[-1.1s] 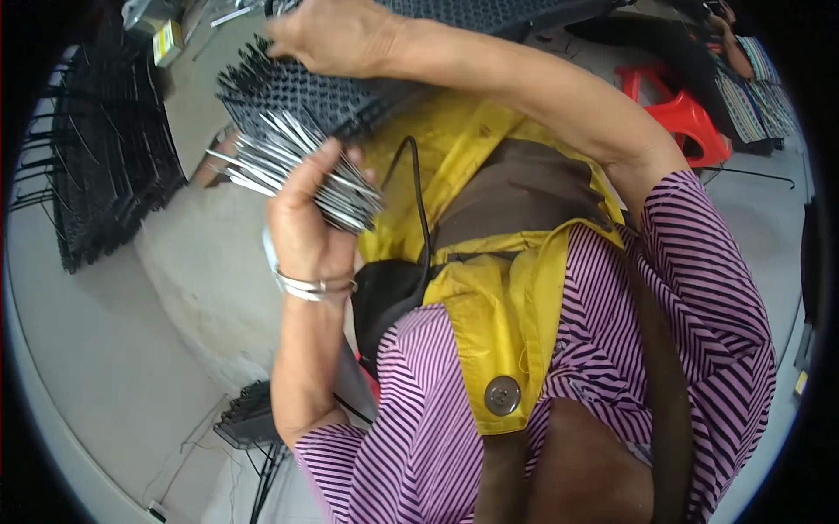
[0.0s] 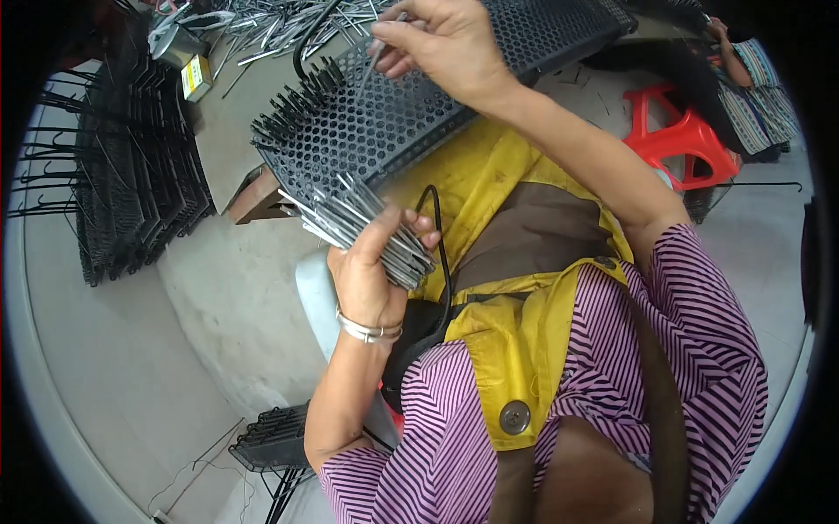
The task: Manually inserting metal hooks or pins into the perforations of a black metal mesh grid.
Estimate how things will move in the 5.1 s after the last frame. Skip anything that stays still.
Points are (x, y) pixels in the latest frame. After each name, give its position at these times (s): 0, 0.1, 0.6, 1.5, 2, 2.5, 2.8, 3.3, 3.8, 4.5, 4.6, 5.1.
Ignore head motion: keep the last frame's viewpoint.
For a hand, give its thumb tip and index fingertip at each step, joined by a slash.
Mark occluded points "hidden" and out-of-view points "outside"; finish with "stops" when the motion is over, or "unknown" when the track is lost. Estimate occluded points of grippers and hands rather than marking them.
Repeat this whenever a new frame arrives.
bundle of silver metal pins: (361, 231) (361, 235) (367, 238) (372, 238) (360, 254) (356, 252) (358, 252) (358, 250) (355, 253) (354, 247) stops
thin metal pin: (372, 65) (356, 63) (306, 64) hidden hidden hidden hidden hidden hidden hidden hidden hidden
small bunch of thin metal pins: hidden hidden hidden hidden (390, 140) (274, 113) (265, 130) (259, 128) hidden hidden hidden hidden
left hand: (392, 212)/(393, 210) (390, 220)/(392, 217) (399, 225)/(389, 218) (408, 224)/(395, 208) (387, 232)/(388, 232) (386, 225)/(388, 234) (387, 228)/(389, 235) (387, 227)/(390, 234) (382, 231)/(385, 238) (384, 225)/(386, 231) stops
right hand: (376, 29)/(373, 33) (355, 31)/(355, 35) (302, 61)/(311, 53) (374, 215)/(383, 210) (373, 108)/(374, 109) (261, 96)/(263, 91) (254, 123)/(257, 111) (249, 130)/(249, 116) (249, 140)/(249, 132) (284, 126)/(272, 129) (282, 128)/(269, 133) (263, 120)/(253, 122)

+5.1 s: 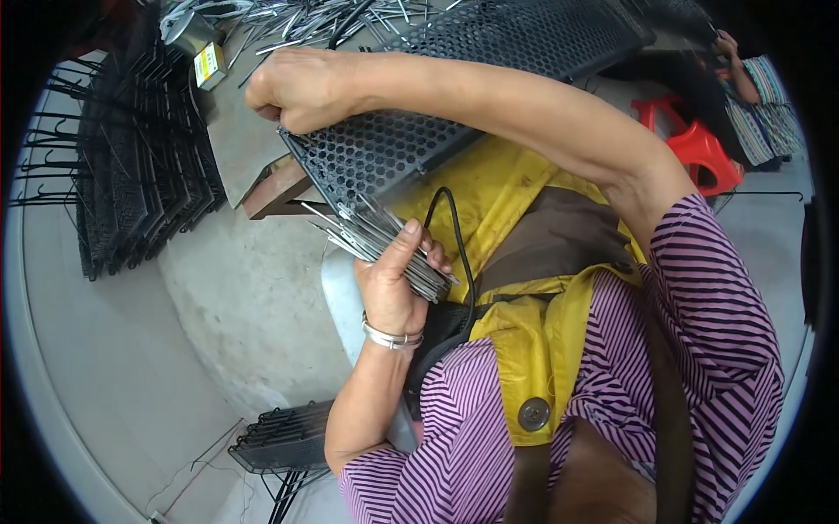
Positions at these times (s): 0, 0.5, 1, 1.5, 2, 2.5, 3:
bundle of silver metal pins: (383, 246) (384, 244) (305, 247) (305, 180) (292, 196) (382, 248) (384, 243)
left hand: (414, 226)/(414, 231) (409, 223)/(413, 231) (322, 204)/(336, 219) (334, 134)/(345, 150) (322, 157)/(330, 166) (415, 225)/(413, 230) (422, 223)/(413, 205)
right hand: (290, 110)/(280, 112) (309, 124)/(304, 116) (395, 183)/(372, 225) (416, 177)/(398, 168) (440, 209)/(434, 191) (428, 202)/(424, 180) (407, 194)/(402, 191)

